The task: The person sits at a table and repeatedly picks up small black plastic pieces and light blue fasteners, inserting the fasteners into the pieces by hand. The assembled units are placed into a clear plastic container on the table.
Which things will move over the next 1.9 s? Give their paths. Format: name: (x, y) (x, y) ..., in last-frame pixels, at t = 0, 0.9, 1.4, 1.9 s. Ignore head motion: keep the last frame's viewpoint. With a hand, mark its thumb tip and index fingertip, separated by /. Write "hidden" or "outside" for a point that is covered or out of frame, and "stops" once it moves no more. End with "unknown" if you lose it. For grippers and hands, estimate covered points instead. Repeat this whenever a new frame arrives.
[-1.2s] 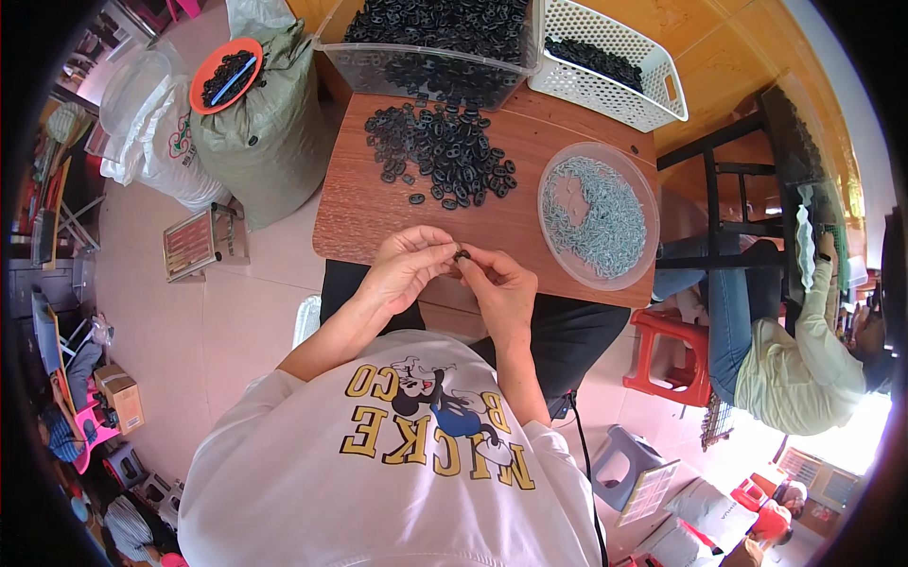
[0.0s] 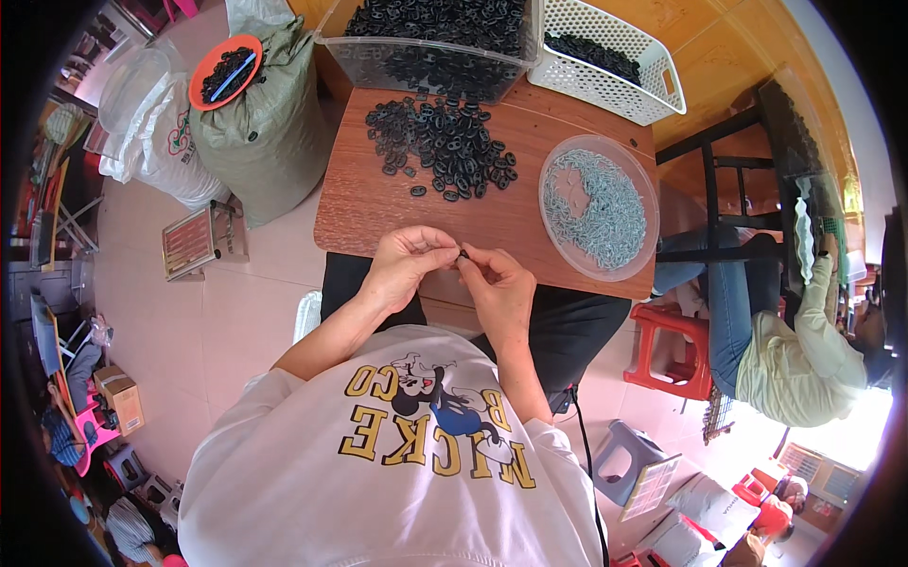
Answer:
small black plastic piece: (463, 252) (457, 249) (466, 244) (458, 228)
left hand: (448, 248)/(450, 245) (448, 243)/(452, 247) (422, 202)/(418, 185) (418, 207)/(424, 199)
right hand: (465, 262)/(466, 248) (460, 258)/(461, 249) (468, 250)/(468, 240) (465, 231)/(462, 225)

